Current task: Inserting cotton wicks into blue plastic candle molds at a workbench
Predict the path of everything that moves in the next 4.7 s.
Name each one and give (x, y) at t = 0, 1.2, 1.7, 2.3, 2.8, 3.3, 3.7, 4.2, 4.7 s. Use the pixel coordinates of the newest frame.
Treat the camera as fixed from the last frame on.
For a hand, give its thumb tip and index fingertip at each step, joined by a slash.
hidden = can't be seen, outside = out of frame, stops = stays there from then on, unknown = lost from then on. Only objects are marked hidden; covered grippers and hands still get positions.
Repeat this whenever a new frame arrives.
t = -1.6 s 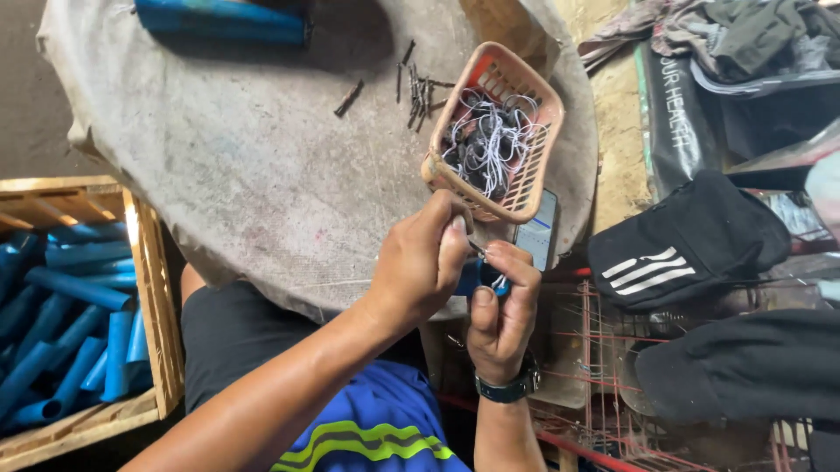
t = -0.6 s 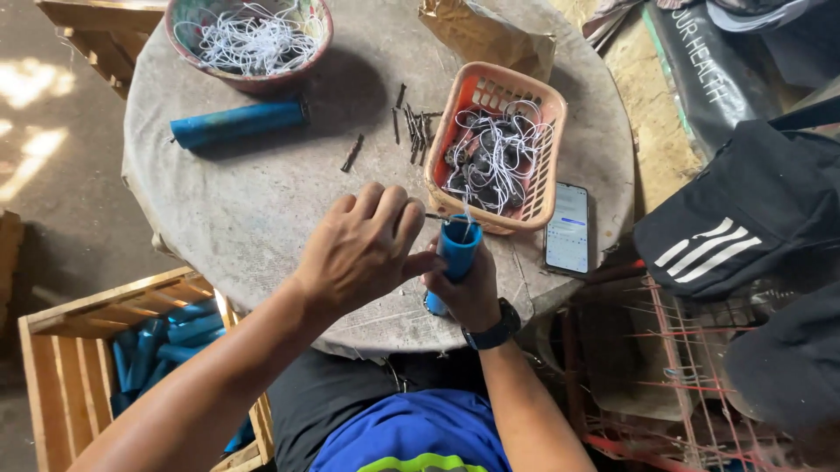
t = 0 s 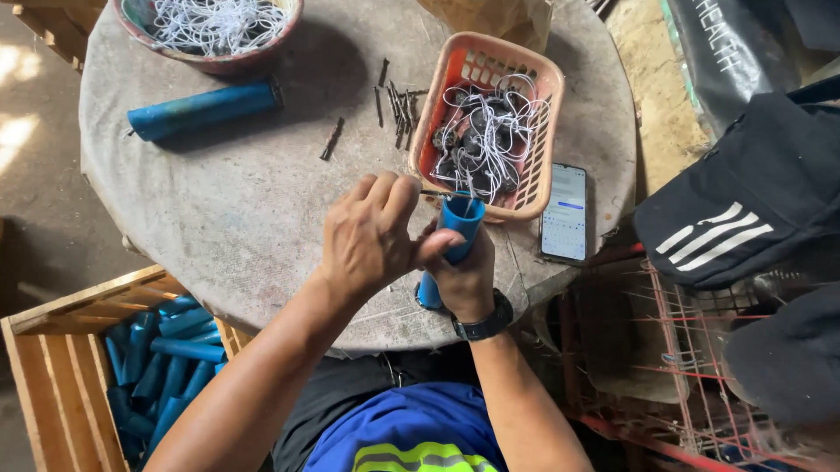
blue plastic tube mold: (449, 249) (439, 252) (409, 273) (440, 277) (437, 296) (430, 278) (440, 303) (437, 278) (434, 250)
dark metal nail: (442, 194) (454, 245) (407, 281) (423, 280) (411, 305) (426, 308) (430, 304) (434, 294) (449, 276)
left hand: (454, 237)/(411, 201) (430, 264)/(406, 258) (404, 318)/(390, 324) (368, 317)/(369, 312) (396, 311)/(385, 293) (414, 277)/(405, 268) (412, 259)/(402, 258) (412, 241)/(390, 254) (422, 187)/(411, 196)
right hand: (430, 236)/(439, 228) (411, 257)/(424, 247) (392, 289)/(412, 256) (407, 286)/(445, 251) (415, 319)/(427, 259) (430, 305)/(423, 240) (428, 354)/(432, 295) (452, 338)/(409, 277) (467, 262)/(418, 222)

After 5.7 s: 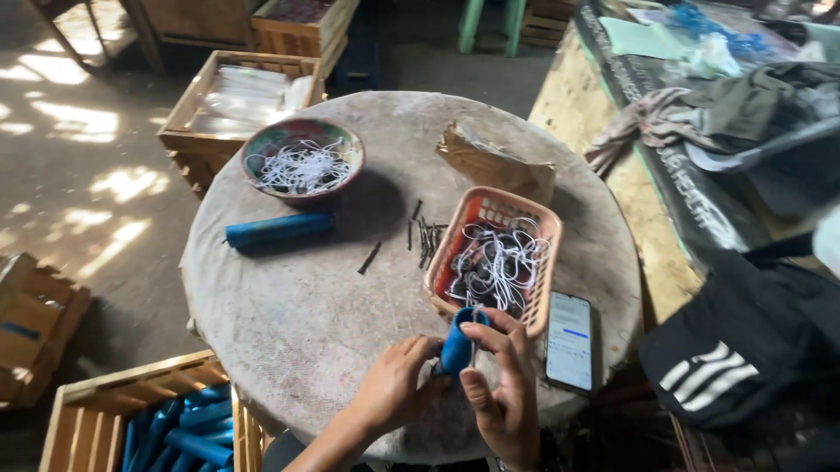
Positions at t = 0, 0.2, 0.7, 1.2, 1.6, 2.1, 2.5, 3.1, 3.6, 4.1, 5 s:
blue plastic tube mold: (458, 344) (446, 359) (436, 363) (376, 329) (353, 336) (351, 336) (358, 339) (430, 364) (483, 374) (492, 362) (496, 370)
dark metal nail: (474, 341) (450, 360) (458, 358) (332, 293) (266, 315) (257, 311) (267, 321) hidden hidden (576, 296) (574, 310)
left hand: (444, 381)/(447, 349) (446, 390)/(442, 360) (426, 396)/(426, 357) (394, 377)/(389, 348) (385, 378)/(386, 337) (391, 375)/(389, 349) (393, 377)/(377, 366) (426, 421)/(420, 354) (407, 410)/(396, 358) (420, 418)/(404, 356) (411, 415)/(396, 361)
right hand: (467, 371)/(464, 331) (438, 394)/(453, 338) (439, 424)/(468, 329) (425, 400)/(417, 357) (413, 406)/(427, 349) (417, 407)/(434, 358) (414, 407)/(432, 363) (399, 419)/(407, 368) (451, 399)/(462, 346) (561, 354)/(521, 302) (566, 359)/(537, 326)

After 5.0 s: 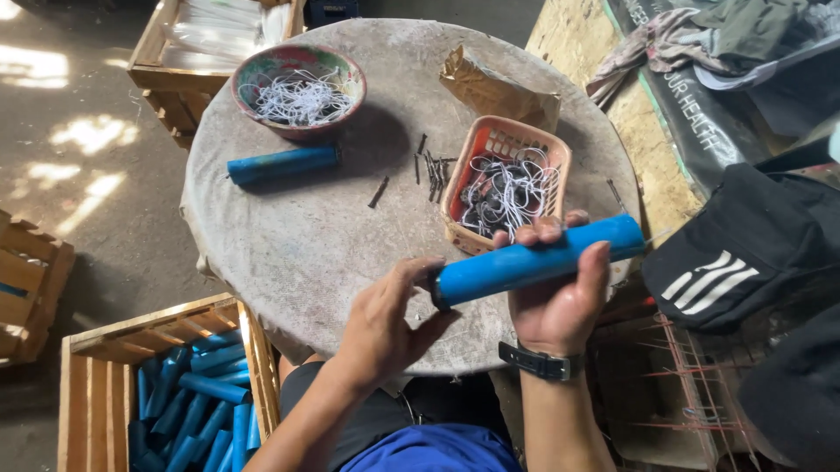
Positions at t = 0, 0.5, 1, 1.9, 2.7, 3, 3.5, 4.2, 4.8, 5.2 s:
blue plastic tube mold: (538, 261) (473, 295) (452, 287) (463, 276) (497, 244) (502, 256) (497, 212) (494, 230) (494, 215) (488, 223)
dark metal nail: (617, 197) (476, 264) (438, 271) (451, 294) hidden hidden hidden hidden (495, 209) (491, 217)
left hand: (454, 309)/(440, 260) (433, 302)/(435, 274) (444, 285)/(444, 251) (457, 261)/(453, 250) (504, 212)/(496, 204) (520, 213)/(508, 209) (494, 196)/(476, 190) (503, 205)/(487, 193) (493, 198)/(473, 189) (493, 198)/(470, 193)
right hand: (607, 243)/(574, 220) (443, 302)/(462, 273) (429, 293)/(458, 266) (445, 331)/(471, 273) (515, 262)/(487, 258) (523, 266)/(502, 251) (491, 248)/(481, 237) (504, 258)/(497, 247) (508, 236)/(487, 251) (500, 258)/(474, 259)

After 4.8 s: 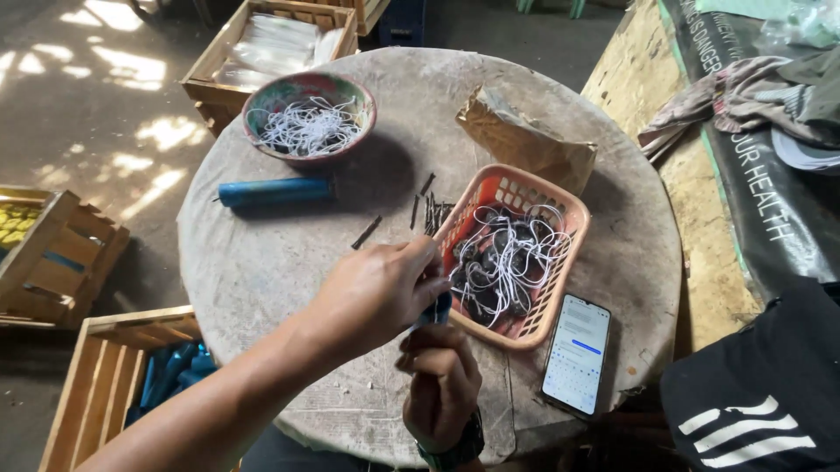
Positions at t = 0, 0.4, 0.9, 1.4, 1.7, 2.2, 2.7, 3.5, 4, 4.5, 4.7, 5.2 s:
blue plastic tube mold: (433, 315) (431, 319) (447, 319) (443, 335) (401, 355) (338, 358) (329, 387) (344, 372) (346, 371) (346, 376) (348, 371) (357, 376)
dark metal nail: (436, 308) (437, 313) (416, 330) (395, 348) (381, 359) (304, 365) (303, 373) hidden hidden hidden hidden (343, 358)
left hand: (446, 287)/(424, 272) (448, 286)/(423, 275) (451, 286)/(427, 288) (441, 300)/(427, 295) (354, 334)/(350, 337) (279, 370)/(282, 361) (282, 342)/(275, 337) (325, 346)/(337, 363) (312, 349)/(319, 363) (315, 356)/(317, 369) (308, 350)/(317, 367) (331, 352)/(339, 362)
right hand: (429, 357)/(405, 366) (425, 376)/(405, 362) (428, 378)/(413, 366) (438, 350)/(486, 303) (367, 365)/(411, 319) (300, 375)/(340, 329) (303, 393)/(322, 340) (339, 388)/(335, 343) (346, 391)/(336, 340) (348, 397)/(337, 345) (350, 393)/(338, 341) (363, 392)/(345, 346)

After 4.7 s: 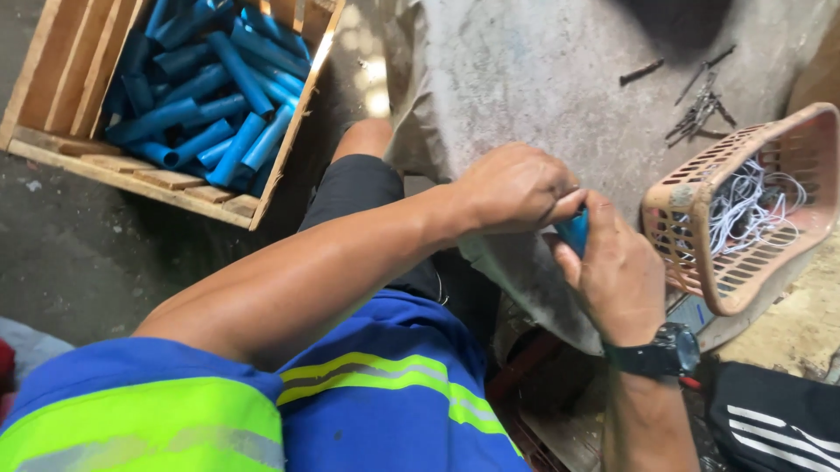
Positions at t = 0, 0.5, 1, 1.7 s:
blue plastic tube mold: (574, 229) (571, 237) (564, 232) (717, 323)
dark metal nail: hidden (585, 217) (633, 251) (735, 322)
left hand: (593, 199)/(550, 205) (588, 206)/(556, 207) (591, 202)/(560, 201) (709, 334)/(666, 310)
right hand: (555, 248)/(585, 194) (559, 250)/(587, 203) (551, 249)/(582, 208) (693, 311)/(703, 290)

